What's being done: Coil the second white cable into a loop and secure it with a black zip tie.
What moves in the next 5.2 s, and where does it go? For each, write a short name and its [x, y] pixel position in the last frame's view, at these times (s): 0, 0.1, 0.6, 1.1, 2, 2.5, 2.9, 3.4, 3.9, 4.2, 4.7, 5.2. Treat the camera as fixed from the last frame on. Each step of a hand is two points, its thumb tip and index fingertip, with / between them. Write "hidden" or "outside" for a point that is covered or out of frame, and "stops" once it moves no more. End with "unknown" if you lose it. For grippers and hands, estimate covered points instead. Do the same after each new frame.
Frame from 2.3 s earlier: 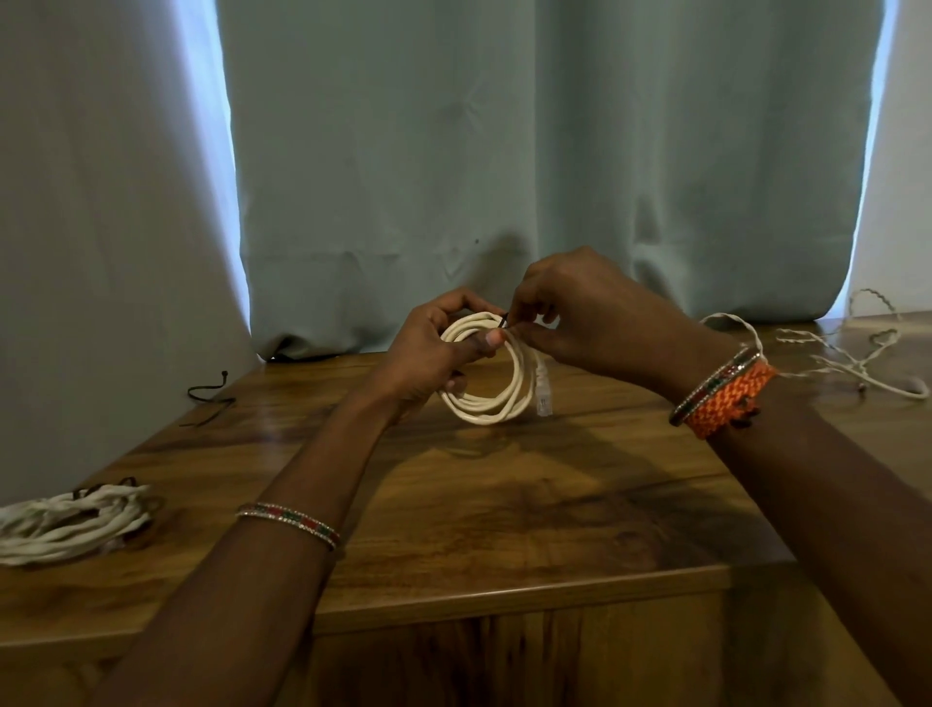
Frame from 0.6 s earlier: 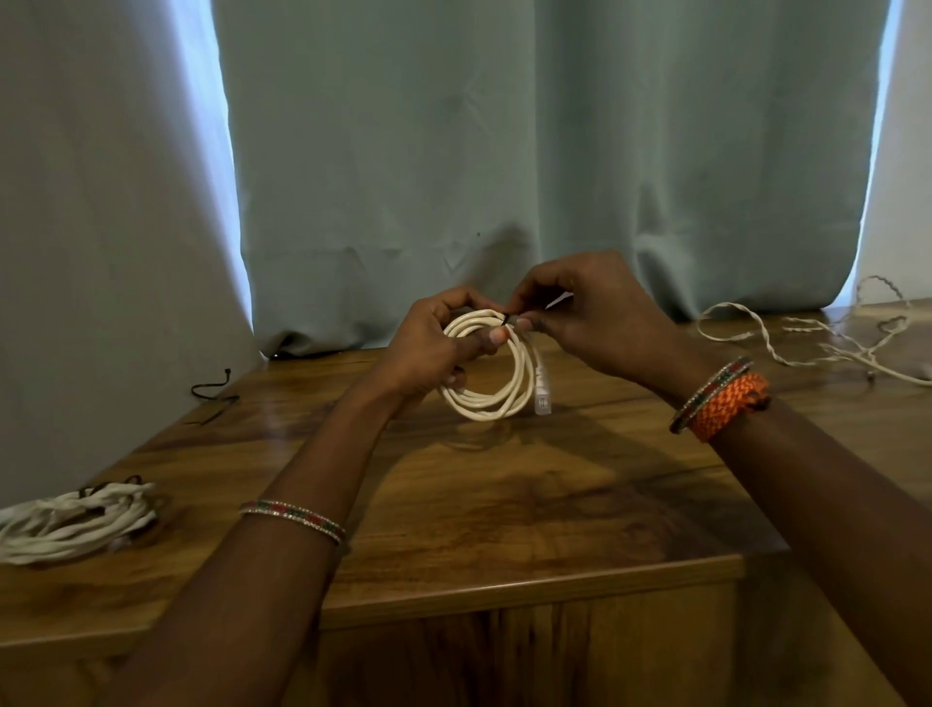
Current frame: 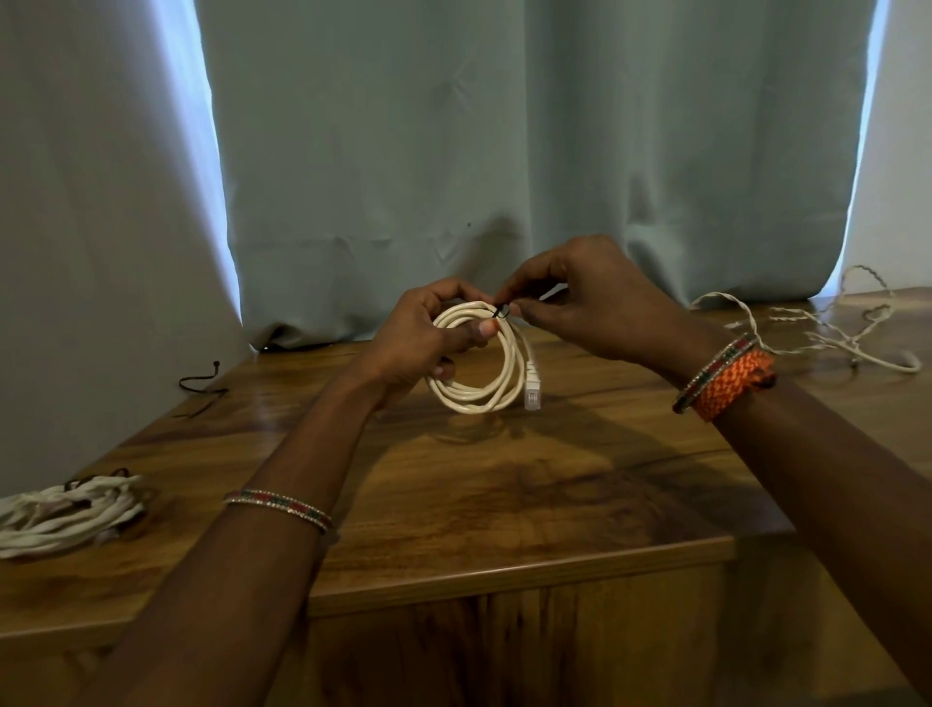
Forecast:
smooth white coiled cable: [478, 359] [479, 360] [482, 365] [479, 376] [482, 384] [479, 395] [476, 400] [466, 386] [465, 396] [465, 398] [468, 404] [464, 413]
black zip tie: [498, 311] [499, 311] [504, 318] [507, 328] [508, 337] [515, 353] [513, 360] [498, 346] [497, 352] [497, 356] [499, 367] [496, 383]
left hand: [497, 325]/[495, 312] [496, 327]/[495, 314] [503, 333]/[500, 319] [503, 345]/[507, 329] [503, 357]/[512, 344] [511, 370]/[510, 362] [511, 374]/[512, 364] [495, 355]/[499, 346] [495, 371]/[494, 359] [495, 373]/[502, 355] [486, 383]/[497, 373] [486, 394]/[499, 387]
right hand: [509, 304]/[491, 297] [509, 307]/[493, 299] [507, 320]/[501, 306] [516, 321]/[508, 310] [509, 333]/[502, 322] [487, 331]/[480, 329] [508, 339]/[485, 343] [515, 345]/[507, 339] [485, 340]/[481, 343] [478, 324]/[474, 334] [493, 354]/[488, 358] [496, 378]/[489, 376]

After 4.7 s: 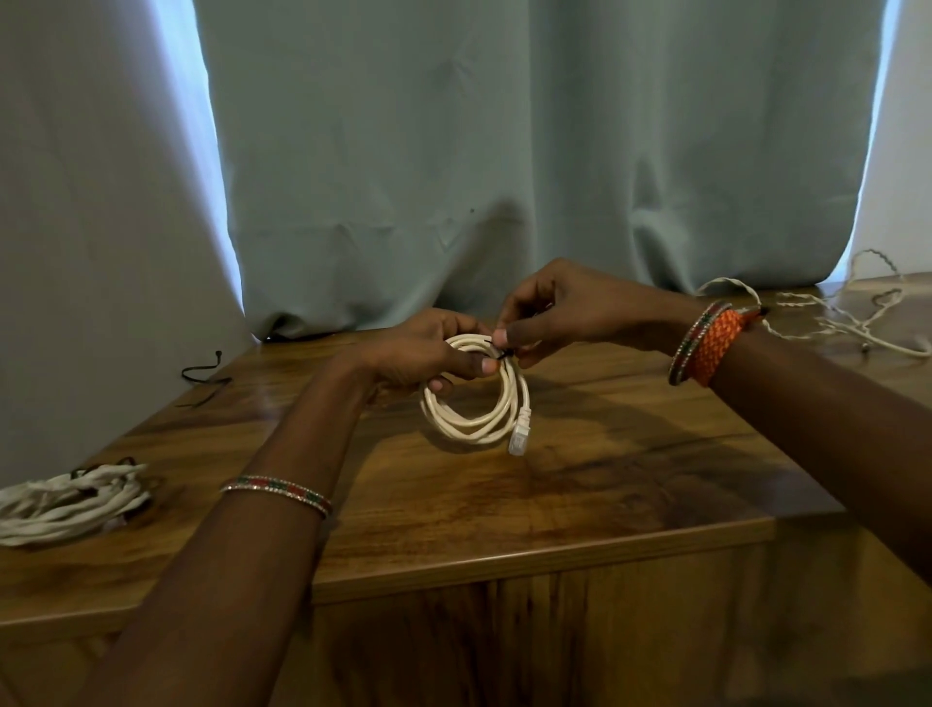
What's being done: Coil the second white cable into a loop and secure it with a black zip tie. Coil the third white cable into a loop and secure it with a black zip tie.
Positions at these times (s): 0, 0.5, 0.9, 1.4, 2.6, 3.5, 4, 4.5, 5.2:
smooth white coiled cable: [473, 391] [470, 399] [467, 402] [465, 399] [469, 399] [466, 410] [462, 351] [216, 374] [176, 417]
black zip tie: [505, 353] [502, 369] [503, 371] [502, 370] [502, 374] [504, 377] [472, 314] [165, 373] hidden
left hand: [492, 369]/[503, 359] [492, 380]/[505, 373] [490, 384]/[503, 380] [483, 381]/[494, 379] [489, 382]/[498, 376] [491, 390]/[497, 394] [457, 293]/[467, 320] [32, 281]/[56, 279] [163, 303]/[197, 298]
right hand: [499, 340]/[494, 344] [502, 364]/[495, 362] [499, 362]/[497, 367] [498, 367]/[499, 364] [498, 371]/[498, 365] [503, 343]/[492, 354] [475, 322]/[485, 350] [233, 370]/[244, 364] [295, 310]/[315, 306]

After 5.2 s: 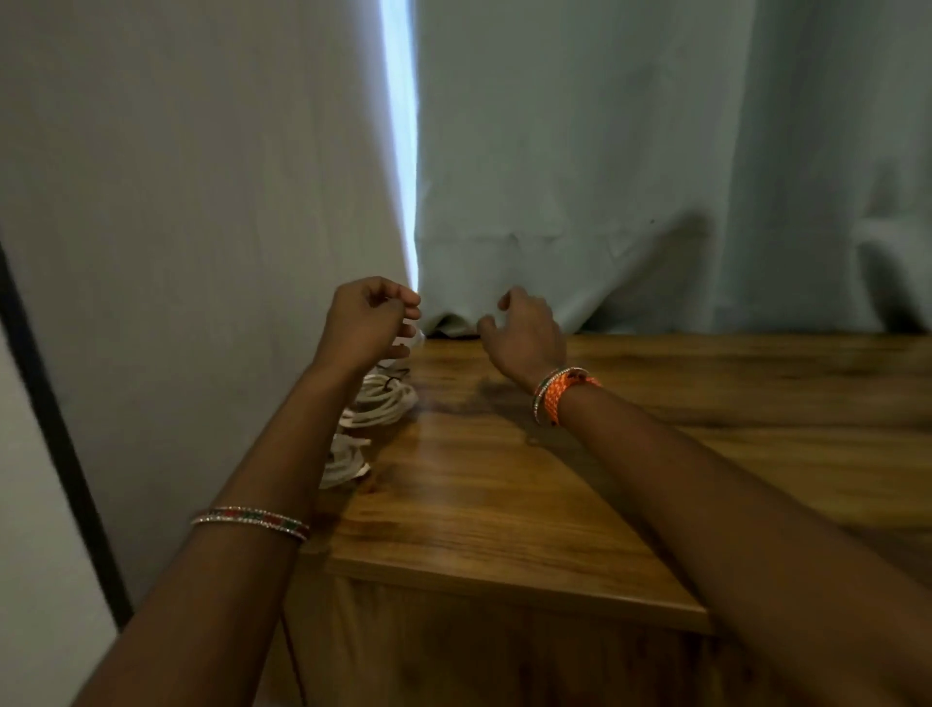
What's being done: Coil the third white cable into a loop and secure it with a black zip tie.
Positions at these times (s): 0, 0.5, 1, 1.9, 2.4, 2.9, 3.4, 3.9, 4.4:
twisted white cable: outside outside outside outside outside outside [860, 369] [873, 369] [881, 370]
left hand: [393, 304]/[419, 301] [817, 319]/[812, 251] [774, 366]/[770, 321] [797, 336]/[798, 316] [730, 299]/[739, 325] [687, 318]/[701, 335] [575, 328]/[588, 316] [634, 352]/[666, 363] [678, 345]/[685, 342]
right hand: [485, 315]/[499, 313] outside outside [892, 341]/[870, 332] [804, 318]/[807, 261] [754, 336]/[740, 323] [692, 357]/[685, 335] [652, 331]/[659, 354] [681, 307]/[698, 321]

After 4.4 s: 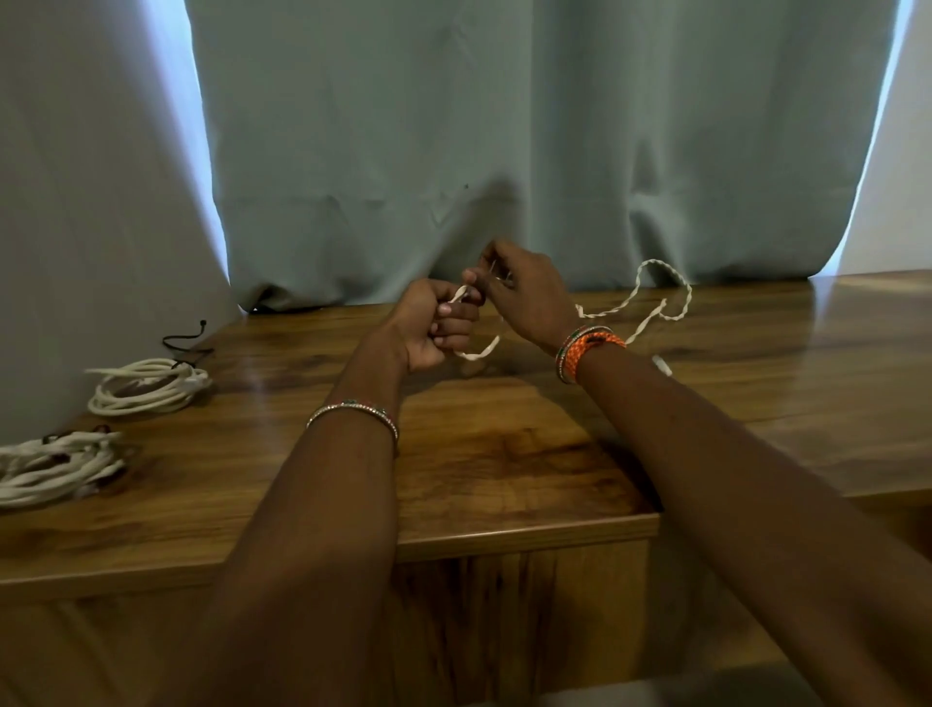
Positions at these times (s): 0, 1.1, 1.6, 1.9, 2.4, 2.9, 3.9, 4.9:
twisted white cable: [612, 312] [532, 258] [509, 248] [543, 266] [643, 328] [490, 323] [521, 326] [580, 295]
left hand: [468, 302]/[471, 298] [448, 249]/[443, 255] [408, 289]/[409, 284] [455, 283]/[455, 282] [430, 269]/[438, 268] [420, 271]/[434, 268] [478, 296]/[492, 300] [396, 261]/[396, 265]
right hand: [470, 265]/[488, 279] [563, 277]/[538, 258] [514, 256]/[513, 253] [567, 273]/[560, 279] [463, 347]/[472, 353] [480, 316]/[482, 314] [493, 251]/[506, 254] [610, 281]/[634, 268]

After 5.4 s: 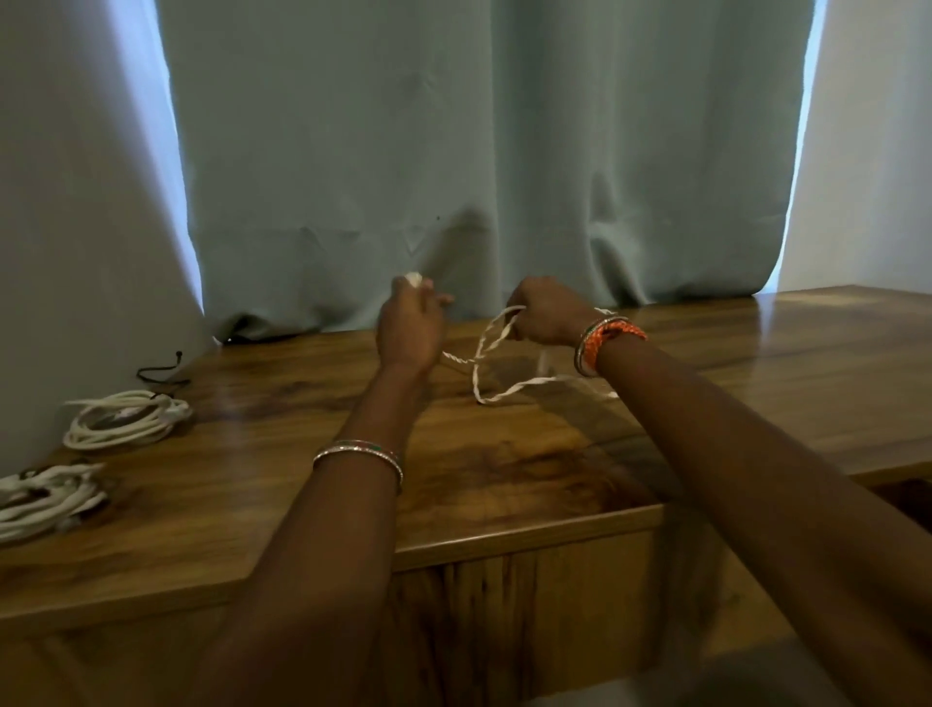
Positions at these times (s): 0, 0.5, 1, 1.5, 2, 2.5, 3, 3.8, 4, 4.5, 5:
twisted white cable: [492, 350] [497, 331] [436, 312] [419, 278] [549, 259] [494, 329] [474, 347] [499, 327] [518, 338] [434, 336] [420, 371]
left hand: [420, 279]/[422, 288] [440, 297]/[430, 296] [376, 319]/[358, 331] [394, 301]/[378, 297] [417, 314]/[427, 334] [468, 306]/[473, 325] [455, 289]/[464, 306] [489, 303]/[484, 312] [511, 308]/[507, 320] [401, 285]/[418, 283] [418, 300]/[435, 317]
right hand: [516, 324]/[509, 323] [538, 283]/[519, 282] [584, 276]/[632, 294] [394, 277]/[397, 320] [575, 248]/[590, 239] [493, 318]/[474, 276] [484, 299]/[467, 292] [557, 282]/[540, 280] [563, 294]/[548, 293] [478, 373]/[483, 363] [429, 423]/[442, 429]

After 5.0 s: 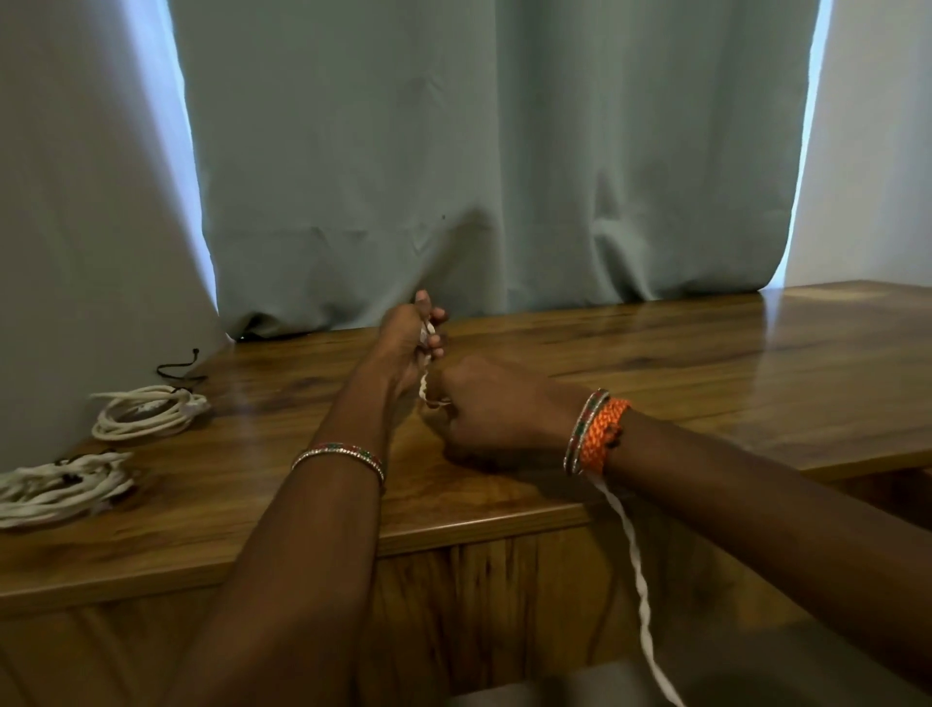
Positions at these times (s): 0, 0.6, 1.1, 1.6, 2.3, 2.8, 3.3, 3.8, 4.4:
twisted white cable: [427, 364] [483, 314] [523, 333] [496, 300] [468, 324] [432, 345] [449, 364] [471, 373] [440, 354]
left hand: [425, 296]/[441, 313] [484, 305]/[493, 318] [528, 297]/[537, 326] [475, 269]/[478, 286] [444, 302]/[450, 309] [428, 307]/[429, 315] [448, 317]/[448, 317] [472, 348]/[482, 353] [434, 308]/[444, 337]
right hand: [436, 414]/[448, 420] [488, 304]/[499, 332] [544, 303]/[549, 299] [566, 291]/[587, 289] [498, 323]/[501, 318] [453, 386]/[458, 386] [447, 394]/[453, 413] [467, 343]/[472, 350] [437, 331]/[451, 323]

